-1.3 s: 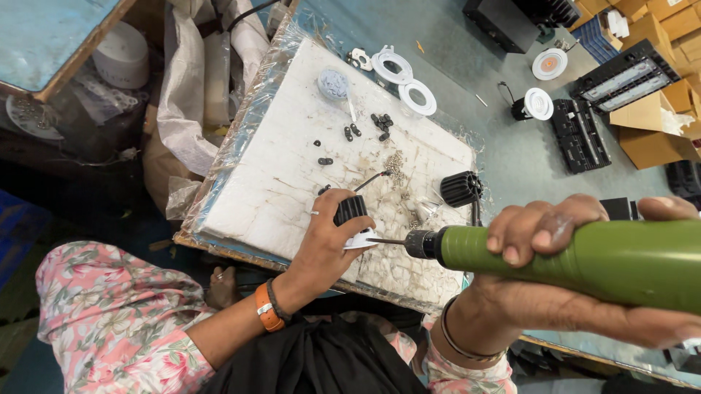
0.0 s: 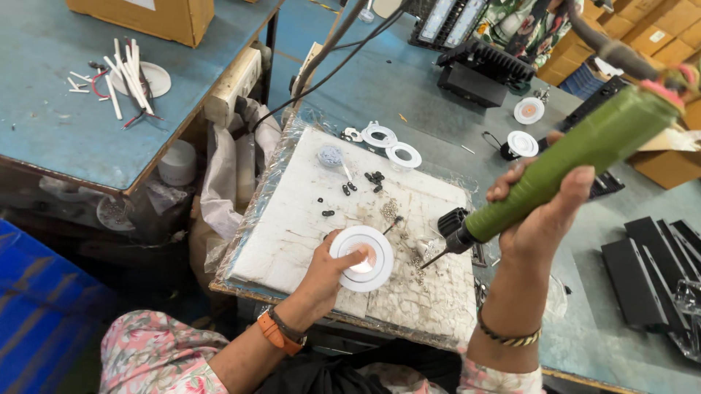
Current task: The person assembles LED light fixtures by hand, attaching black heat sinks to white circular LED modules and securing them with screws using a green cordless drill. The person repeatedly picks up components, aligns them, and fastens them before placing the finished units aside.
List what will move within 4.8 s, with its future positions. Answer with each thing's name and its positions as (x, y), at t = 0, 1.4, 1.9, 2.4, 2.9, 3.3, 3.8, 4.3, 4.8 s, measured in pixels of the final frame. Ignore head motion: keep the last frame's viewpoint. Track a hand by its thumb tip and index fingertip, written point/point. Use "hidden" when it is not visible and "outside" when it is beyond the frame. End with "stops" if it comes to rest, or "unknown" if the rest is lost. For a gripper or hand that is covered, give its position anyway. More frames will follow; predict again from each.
green electric screwdriver: (564, 170) hidden (524, 72) (506, 54) (536, 254) (517, 254) (501, 258) (469, 262) (480, 242)
left hand: (364, 251)/(360, 233) (370, 301)/(375, 271) (375, 296)/(373, 275) (374, 297)/(371, 276) (376, 294)/(372, 275) (378, 294)/(373, 274) (379, 294)/(375, 274) stops
right hand: (595, 177)/(551, 142) (404, 279)/(406, 234) (625, 63)/(622, 37) (559, 31)/(516, 15) (659, 294)/(562, 219) (645, 297)/(547, 226) (651, 314)/(544, 225) (568, 293)/(521, 268) (612, 294)/(524, 221)

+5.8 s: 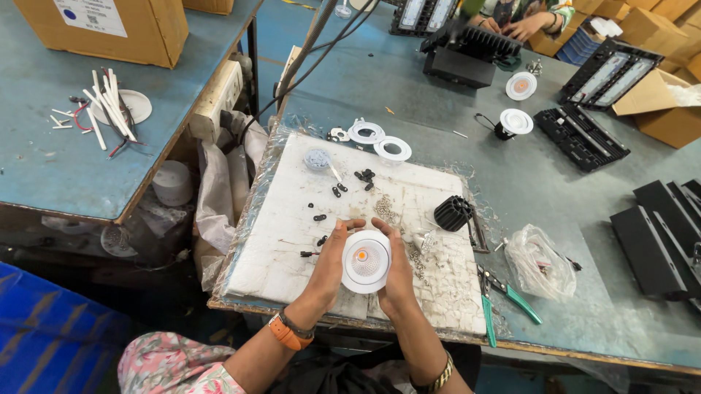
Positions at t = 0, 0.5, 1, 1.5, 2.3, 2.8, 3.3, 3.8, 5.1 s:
green electric screwdriver: (471, 9) (471, 9) (471, 9) (471, 9) (471, 9) (471, 9) (494, 3) (506, 132) (549, 125)
LED downlight with white trim and black heat sink: (366, 260) (366, 263) (369, 256) (375, 258) (371, 263) (355, 243) (347, 251) (347, 251) (360, 253)
left hand: (337, 223)/(363, 226) (336, 227)/(359, 229) (355, 231)/(364, 227) (359, 244)/(363, 217) (371, 293)/(372, 236) (364, 258)/(358, 223) (367, 219)/(348, 173) (379, 291)/(377, 306) (373, 273)/(367, 242)
right hand: (397, 232)/(373, 221) (397, 237)/(374, 225) (408, 240)/(387, 223) (363, 275)/(395, 226) (362, 282)/(380, 231) (484, 73)/(539, 38) (443, 44)/(431, 12) (481, 211)/(458, 188) (571, 147)/(515, 118)

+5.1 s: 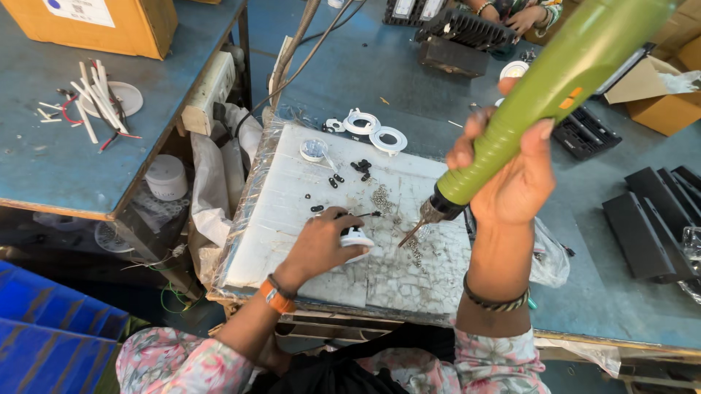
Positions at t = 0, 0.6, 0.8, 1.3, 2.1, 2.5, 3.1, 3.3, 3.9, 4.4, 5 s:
green electric screwdriver: (537, 98) (521, 240) (518, 236) (508, 252) (557, 203) (548, 205) (544, 234) (537, 240) (542, 230) (536, 230) (405, 65)
LED downlight with white trim and black heat sink: (353, 235) (341, 247) (338, 246) (340, 249) (339, 239) (343, 246) (348, 255) (351, 254) (357, 257) (355, 253) (352, 246)
left hand: (366, 254)/(360, 225) (362, 276)/(361, 251) (361, 274)/(359, 251) (360, 281)/(359, 255) (346, 257)/(346, 233) (355, 251)/(368, 234) (366, 283)/(362, 264) (371, 283)/(370, 265) (373, 282)/(374, 265) (373, 276)/(372, 260) (349, 207)/(349, 218)
right hand: (560, 122)/(505, 94) (631, 278)/(508, 211) (621, 276)/(498, 209) (574, 253)/(479, 220) (650, 223)/(529, 191) (637, 224)/(514, 193) (633, 252)/(524, 197) (619, 268)/(507, 208) (612, 255)/(490, 205) (582, 250)/(466, 204) (398, 201)/(391, 179)

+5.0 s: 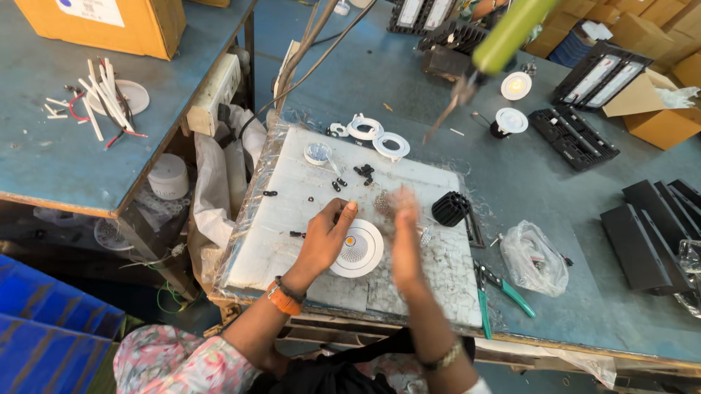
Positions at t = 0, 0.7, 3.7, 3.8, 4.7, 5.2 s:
LED downlight with white trim and black heat sink: (355, 247) (355, 250) (547, 155) stops
black finned heat sink with wire: (450, 208) (450, 208) (450, 208) (450, 208) (368, 275) (357, 290)
silver reflector cone: (421, 232) (421, 232) (421, 232) (421, 232) (421, 232) (444, 231)
left hand: (353, 209)/(352, 220) (337, 209)/(348, 212) unknown
right hand: (404, 204)/(396, 182) (373, 226)/(367, 206) (493, 112)/(524, 96) (480, 114)/(494, 99) (434, 259)/(438, 234) (430, 238)/(446, 214)

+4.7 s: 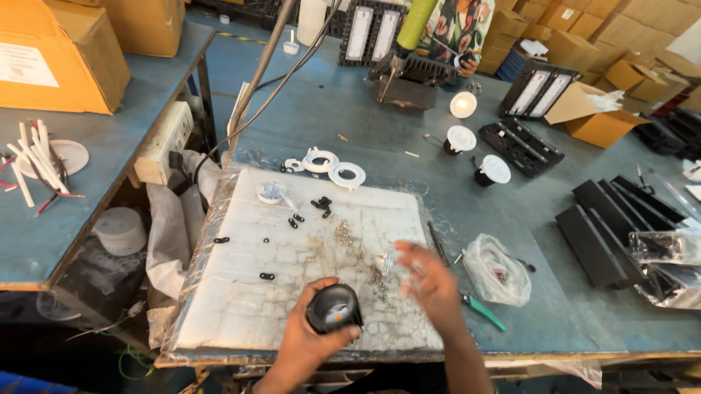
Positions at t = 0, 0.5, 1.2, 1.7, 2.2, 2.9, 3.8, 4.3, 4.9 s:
black finned heat sink with wire: (334, 310) (323, 327) (327, 321) (322, 325) (322, 325) (319, 325) (320, 324) (323, 334) (323, 326)
silver reflector cone: (384, 263) (403, 254) (339, 311) (329, 317) (328, 317) (326, 318) (323, 314) (326, 329) (321, 324)
white trim ring: (320, 161) (320, 161) (320, 161) (320, 161) (320, 161) (320, 161) (320, 161) (320, 161) (306, 200)
left hand: (354, 326)/(338, 280) (329, 344)/(314, 296) (334, 337)/(319, 288) (335, 337)/(317, 290) (332, 338)/(318, 286) (324, 345)/(319, 289) (325, 343)/(313, 292) (322, 348)/(313, 301) (322, 345)/(308, 297)
right hand: (391, 287)/(393, 260) (390, 263)/(403, 236) (341, 335)/(338, 302) (322, 340)/(323, 299) (325, 340)/(319, 302) (332, 342)/(313, 306) (326, 342)/(313, 298) (311, 186)/(314, 158) (331, 190)/(327, 177)

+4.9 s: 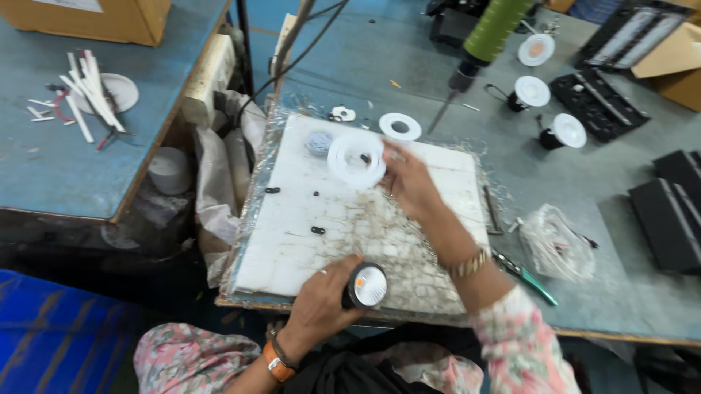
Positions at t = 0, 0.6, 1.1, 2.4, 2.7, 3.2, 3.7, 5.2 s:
black finned heat sink with wire: (366, 287) (345, 265) (340, 258) (304, 256) (306, 255) (316, 260) (420, 262) (385, 265)
silver reflector cone: (370, 286) (346, 260) (341, 252) (299, 253) (300, 253) (309, 258) (407, 281) hidden
white trim ring: (357, 160) (407, 261) (453, 268) (383, 262) (383, 265) (383, 273) hidden (377, 283)
left hand: (369, 306)/(359, 259) (361, 283)/(339, 240) (353, 275)/(334, 235) (327, 273)/(292, 228) (328, 272)/(295, 228) (339, 278)/(306, 228) (406, 289)/(429, 264) (386, 291)/(383, 233)
right hand: (386, 151)/(381, 137) (446, 250)/(436, 240) (443, 263)/(424, 244) (381, 287)/(371, 269) (370, 297)/(393, 257) (387, 299)/(385, 245) (446, 262)/(416, 245) (396, 288)/(398, 248)

